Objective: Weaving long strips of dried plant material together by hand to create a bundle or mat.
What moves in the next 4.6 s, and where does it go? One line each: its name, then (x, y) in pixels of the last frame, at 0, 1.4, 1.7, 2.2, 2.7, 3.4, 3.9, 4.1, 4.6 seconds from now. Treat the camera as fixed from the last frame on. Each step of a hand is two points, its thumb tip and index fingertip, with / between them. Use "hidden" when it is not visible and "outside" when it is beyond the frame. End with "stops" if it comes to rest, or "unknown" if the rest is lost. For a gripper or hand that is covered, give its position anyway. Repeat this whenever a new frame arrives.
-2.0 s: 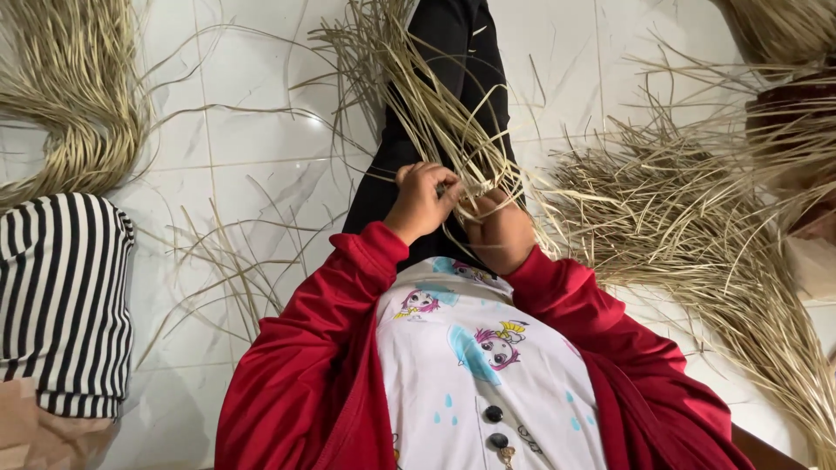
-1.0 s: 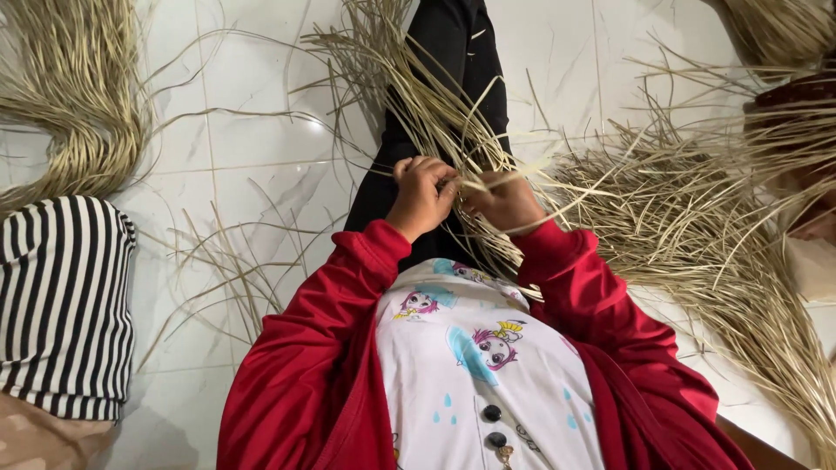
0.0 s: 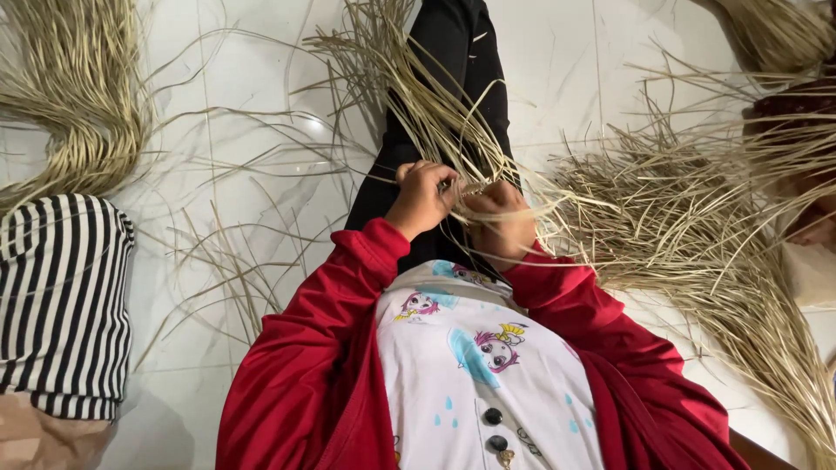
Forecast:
left hand: (462, 187)/(458, 183) (471, 194)/(462, 190) (472, 192)/(467, 187) (470, 191)/(467, 186) (469, 192)/(467, 189) (467, 193)/(467, 185) (469, 189)/(456, 185) (455, 172)/(447, 171) (467, 195)/(458, 193)
right hand: (475, 212)/(472, 208) (481, 191)/(476, 182) (477, 219)/(481, 216) (475, 187)/(481, 204) (480, 191)/(487, 182) (480, 200)/(483, 209) (472, 190)/(485, 171) (471, 190)/(485, 166) (469, 190)/(469, 174)

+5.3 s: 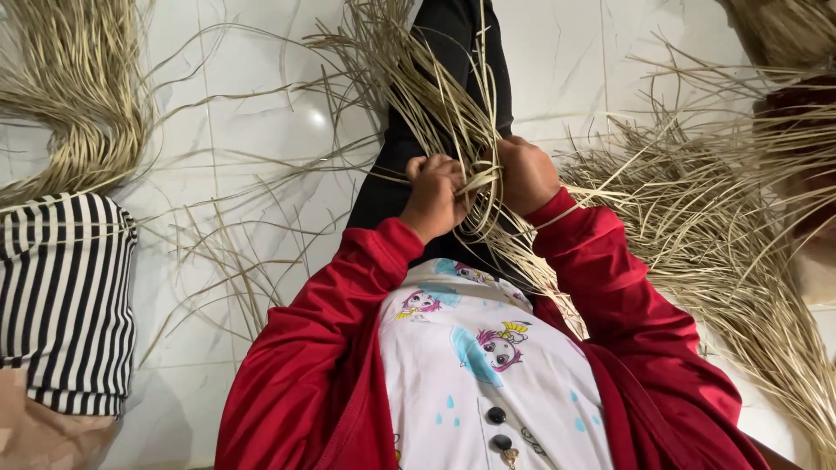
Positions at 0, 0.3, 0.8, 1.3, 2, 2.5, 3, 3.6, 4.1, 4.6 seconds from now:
left hand: (480, 188)/(465, 192) (476, 181)/(461, 175) (471, 174)/(457, 174) (489, 182)/(483, 177) (483, 182)/(475, 181) (481, 186)/(477, 181) (479, 188)/(469, 183) (477, 186)/(475, 182) (477, 188)/(475, 179) (474, 169)/(440, 160)
right hand: (489, 173)/(494, 165) (493, 176)/(496, 167) (493, 195)/(504, 192) (484, 206)/(483, 193) (491, 209)/(494, 201) (487, 203)/(491, 205) (490, 181)/(502, 174) (488, 204)/(494, 206) (484, 199)/(487, 205) (486, 185)/(502, 177)

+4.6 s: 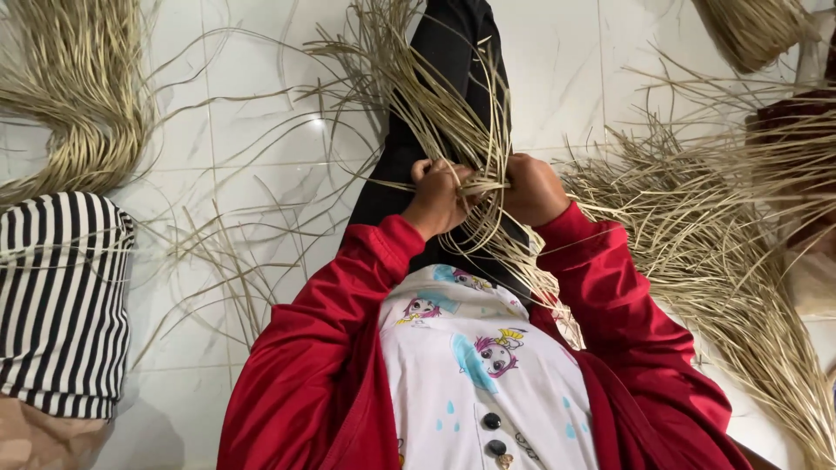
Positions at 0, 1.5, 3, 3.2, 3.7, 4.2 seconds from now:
partly woven bundle of dried strips: (481, 184) (478, 164) (478, 173) stops
left hand: (475, 175)/(441, 165) (454, 150)/(432, 147) (466, 183)/(468, 171) (469, 182)/(467, 171) (471, 155)/(479, 148) (472, 138)/(473, 157)
right hand: (487, 190)/(502, 183) (497, 169)/(503, 166) (484, 194)/(495, 194) (487, 191)/(496, 192) (459, 241)/(479, 164) (462, 240)/(461, 195)

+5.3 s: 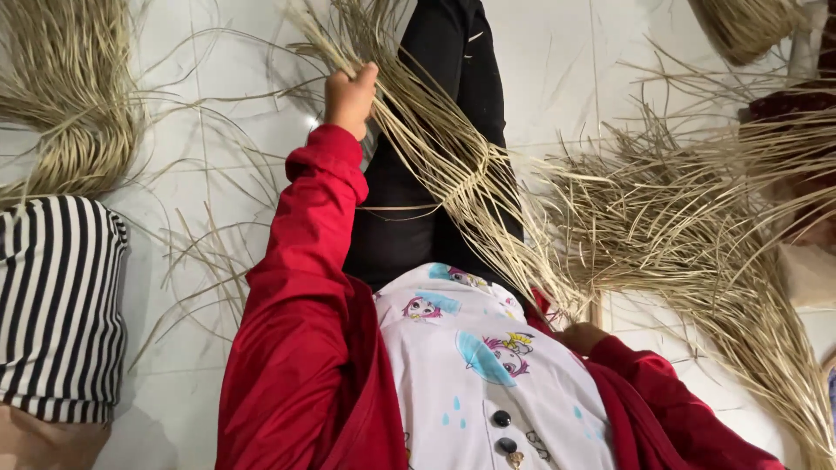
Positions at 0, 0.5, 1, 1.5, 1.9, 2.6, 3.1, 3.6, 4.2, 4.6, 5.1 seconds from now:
partly woven bundle of dried strips: (468, 180) (475, 173) (459, 155) (475, 178) (458, 180) (443, 201) (451, 183) (453, 176) (454, 181) stops
left hand: (369, 63)/(376, 77) (451, 194)/(445, 184) (423, 169)/(420, 167) (442, 194)/(440, 187) (407, 189)/(427, 208) (450, 48)/(449, 54) outside/(386, 1) (426, 180)/(419, 170) (423, 169)/(423, 176) (404, 167)/(403, 156) (353, 153)/(358, 154)
right hand: (555, 346)/(561, 347) (526, 110)/(546, 77) (432, 233)/(481, 150) (432, 226)/(499, 167) (437, 225)/(495, 174) (456, 247)/(459, 210) (448, 247)/(468, 203) (446, 238)/(467, 195) (574, 304)/(571, 282) (639, 202)/(641, 215) (575, 161)/(570, 160)

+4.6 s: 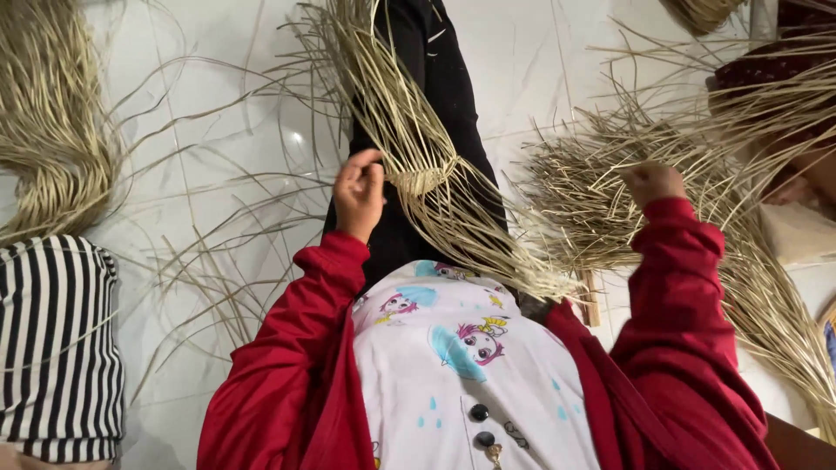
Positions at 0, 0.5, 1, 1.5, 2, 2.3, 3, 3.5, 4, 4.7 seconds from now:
single dried strip: hidden hidden hidden hidden hidden hidden (476, 178) hidden hidden (440, 211)
left hand: (377, 169)/(376, 159) (324, 161)/(331, 161) (333, 160)/(338, 162) (338, 159)/(341, 160) (339, 159)/(341, 159) (335, 159)/(336, 160) (471, 173)/(474, 205) (228, 329)/(265, 360) (439, 182)/(452, 194) (434, 212)/(444, 239)
right hand: (624, 180)/(628, 193) (556, 145)/(551, 144) (544, 150)/(541, 149) (570, 130)/(576, 125) (560, 172)/(558, 170) (559, 173)/(554, 172) (477, 176)/(472, 171) (568, 106)/(568, 106) (468, 201)/(455, 207) (449, 215)/(437, 212)

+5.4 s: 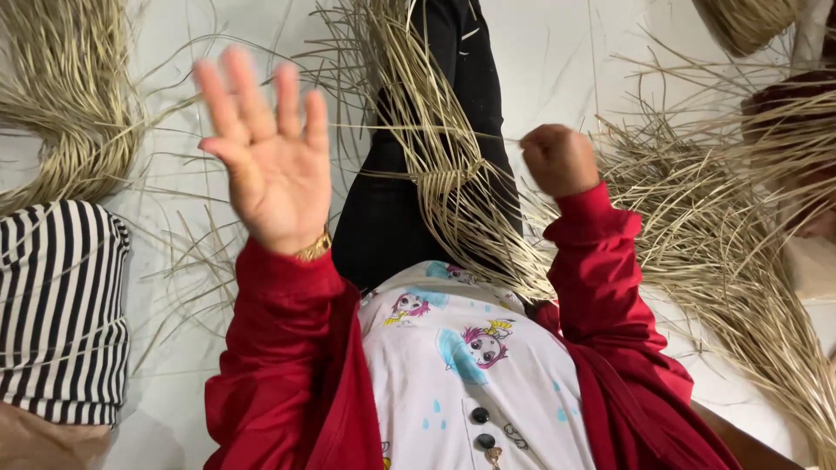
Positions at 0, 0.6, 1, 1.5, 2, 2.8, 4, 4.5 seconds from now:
pile of loose dried strips: (679, 222) (679, 222) (679, 222) (679, 222) (679, 222) (697, 216) (688, 220) (688, 220)
single dried strip: (438, 129) (477, 167) (469, 115) hidden hidden hidden hidden hidden
left hand: (231, 147)/(251, 94) (457, 190)/(446, 212) (196, 53)/(223, 106) (219, 211)/(228, 206) (288, 331)/(279, 339) (299, 298)/(294, 297) (326, 240)/(341, 252) (349, 208)/(360, 217)
right hand: (534, 144)/(520, 144) (503, 150)/(500, 150) (584, 136)/(578, 135) (606, 163)/(601, 159) (568, 202)/(562, 199) (604, 216)/(620, 199) (567, 182)/(567, 183) (569, 153)/(568, 149)

